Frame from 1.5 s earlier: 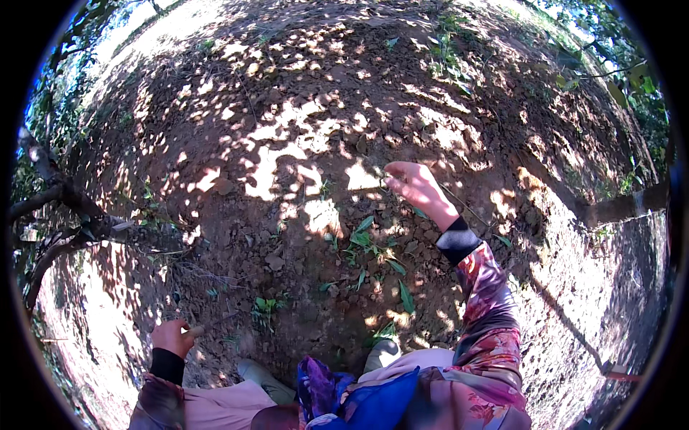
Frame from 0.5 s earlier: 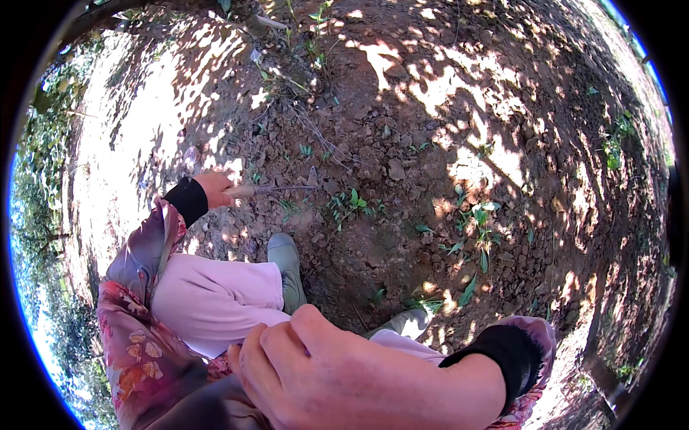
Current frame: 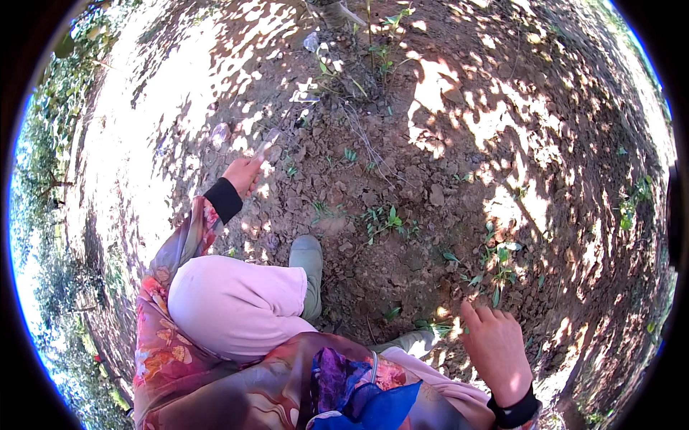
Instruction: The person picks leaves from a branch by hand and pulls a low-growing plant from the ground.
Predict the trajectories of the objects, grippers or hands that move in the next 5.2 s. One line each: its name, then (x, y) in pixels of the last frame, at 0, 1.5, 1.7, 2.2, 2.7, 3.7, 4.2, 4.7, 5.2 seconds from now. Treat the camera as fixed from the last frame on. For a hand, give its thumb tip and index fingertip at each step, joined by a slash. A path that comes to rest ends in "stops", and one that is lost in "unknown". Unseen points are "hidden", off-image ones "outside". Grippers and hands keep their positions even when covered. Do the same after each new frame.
small hand hoe with wooden handle: (273, 135) (244, 117) (262, 156) (276, 219) (298, 165) (314, 204) (369, 158) (366, 157) (380, 173)
left hand: (271, 155)/(266, 170) (254, 140)/(256, 151) (268, 180)/(268, 191) (283, 255)/(282, 259) (299, 197)/(296, 206) (305, 242)/(301, 245) (343, 192)/(333, 191) (344, 188)/(335, 185) (347, 203)/(339, 199)
right hand: (475, 340)/(474, 313) (484, 330)/(484, 317) (481, 327)/(484, 315) (478, 335)/(483, 318) (479, 339)/(486, 324) (373, 408)/(339, 383) (385, 416)/(385, 405) (405, 400)/(395, 386) (446, 388)/(458, 370)

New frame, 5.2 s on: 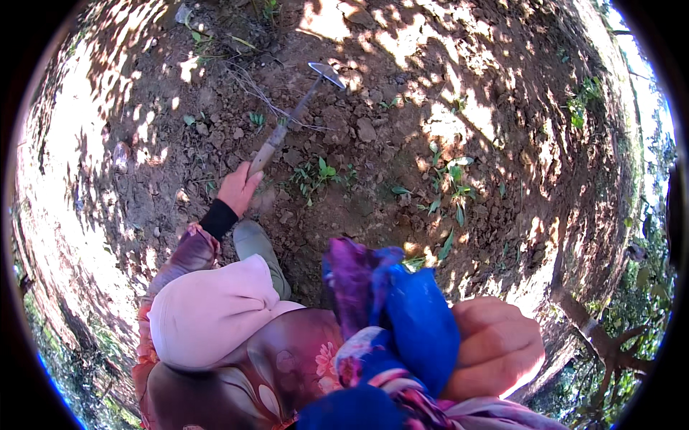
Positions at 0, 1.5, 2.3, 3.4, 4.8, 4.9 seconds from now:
small hand hoe with wooden handle: (283, 127) (286, 61) (213, 170) (197, 115) (148, 166) (151, 166)
left hand: (260, 175)/(251, 173) (261, 101)/(258, 105) (223, 219)/(226, 225) (212, 158)/(215, 170) (160, 184)/(170, 188) (162, 183)/(173, 187)
right hand: (433, 421)/(440, 401) (488, 426)/(495, 427) (379, 425)/(342, 425) (385, 299)/(370, 269) (394, 280)/(383, 256) (394, 280)/(383, 256)

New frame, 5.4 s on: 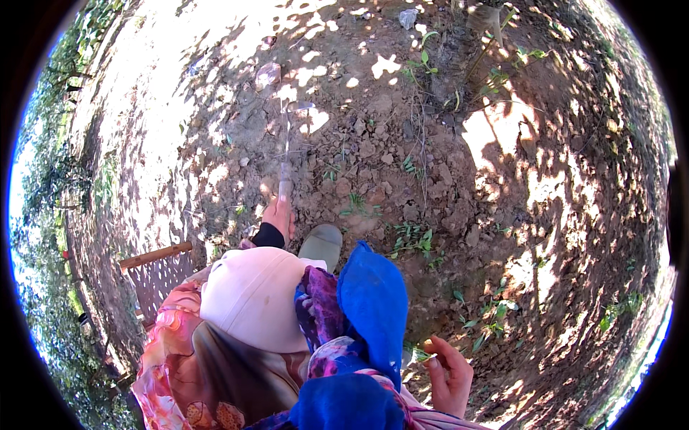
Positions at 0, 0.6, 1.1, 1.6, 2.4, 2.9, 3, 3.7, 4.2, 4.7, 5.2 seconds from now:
small hand hoe with wooden handle: (285, 162) (284, 169) (249, 138) (249, 136) (301, 87) (309, 144) (309, 117) (291, 85) (297, 66) (312, 89) (320, 99)
left hand: (281, 195)/(289, 206) (282, 202)/(289, 212) (256, 149)/(269, 164) (260, 158)/(270, 171) (301, 104)/(304, 117) (301, 176)/(302, 192) (306, 149)/(308, 164) (297, 114)/(295, 127) (301, 87)/(303, 102) (307, 126)/(310, 140) (316, 133)/(314, 147)
right hand: (433, 363)/(436, 343) (432, 357)/(435, 337) (434, 351)/(436, 333) (433, 349)/(435, 329) (430, 342)/(431, 323) (429, 341)/(431, 320) (429, 340)/(431, 320) (427, 333)/(425, 315) (428, 327)/(426, 310) stops

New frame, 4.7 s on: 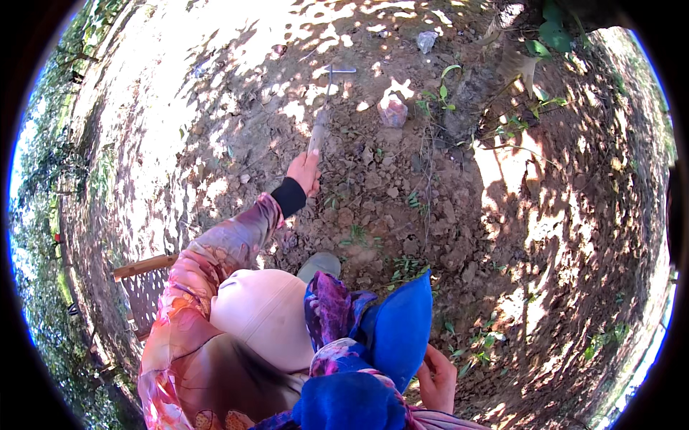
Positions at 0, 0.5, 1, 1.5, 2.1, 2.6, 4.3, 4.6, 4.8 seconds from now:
small hand hoe with wooden handle: (323, 111) (330, 121) (329, 103) (343, 34) (355, 111) (350, 46) (373, 92) (374, 53) (379, 85)
crumpled grey-white scrap: (426, 41) (426, 41) (426, 41) (426, 41) (426, 41) (426, 41) (426, 41) (407, 26) (425, 40)
left hand: (315, 149)/(317, 164) (323, 157)/(320, 170) (328, 134)/(326, 148) (349, 54)/(350, 68) (342, 150)/(339, 161) (353, 73)/(349, 90) (353, 125)/(348, 136) (368, 82)/(357, 87) (361, 116)/(349, 126)
right hand: (420, 361)/(422, 345) (422, 363)/(422, 348) (420, 365)/(422, 349) (412, 366)/(413, 350) (415, 361)/(416, 345) (410, 365)/(411, 350) (412, 371)/(414, 356) (413, 368)/(413, 353) (416, 373)/(417, 358)

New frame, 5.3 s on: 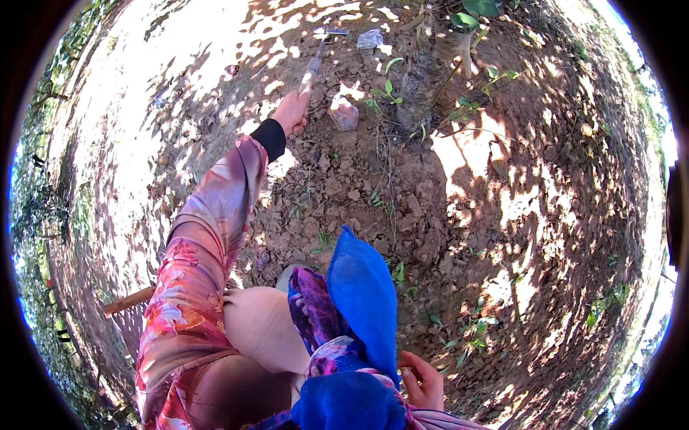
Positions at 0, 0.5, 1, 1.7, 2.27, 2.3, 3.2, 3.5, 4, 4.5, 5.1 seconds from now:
small hand hoe with wooden handle: (315, 60) (296, 138) (303, 36) (285, 116) (295, 47) (297, 52) (288, 153) (285, 172) (258, 126) (282, 210) (282, 211)
left hand: (308, 91)/(305, 105) (284, 178)/(283, 188) (302, 52)/(305, 67) (279, 156)/(277, 166) (291, 74)/(291, 88) (294, 79)/(293, 92) (277, 200)/(280, 212) (274, 220)/(278, 231) (258, 153)/(265, 168) (275, 255)/(277, 268) (264, 253)/(268, 268)
right hand: (405, 372)/(405, 355) (404, 367)/(404, 350) (400, 369)/(402, 356) (399, 358)/(395, 343) (397, 362)/(393, 347) (397, 362)/(393, 346) (403, 373)/(404, 357) (403, 375)/(405, 359) (407, 377)/(407, 361) (405, 379)/(406, 362) (404, 383)/(404, 367)

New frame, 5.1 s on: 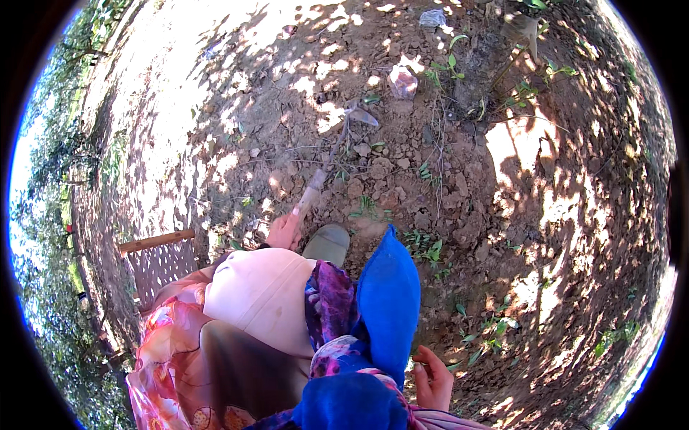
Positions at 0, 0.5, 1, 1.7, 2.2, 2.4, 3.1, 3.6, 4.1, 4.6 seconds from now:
small hand hoe with wooden handle: (321, 172) (304, 170) (282, 70) (266, 91) (228, 68) (239, 73) (238, 63) (254, 75) (262, 101) (273, 100)
left hand: (297, 212)/(298, 229) (298, 215)/(300, 231) (284, 93)/(290, 110) (267, 120)/(273, 134) (243, 85)/(245, 99) (252, 93)/(257, 110) (250, 82)/(254, 97) (264, 100)/(263, 117) (272, 135)/(275, 147) (289, 126)/(295, 138)
right hand: (420, 367)/(423, 350) (419, 365)/(424, 349) (422, 363)/(426, 346) (422, 354)/(423, 337) (416, 341)/(415, 326) (416, 337)/(415, 323) (420, 331)/(419, 314) (420, 334)/(422, 319) (424, 338)/(422, 322) (423, 344)/(422, 329)

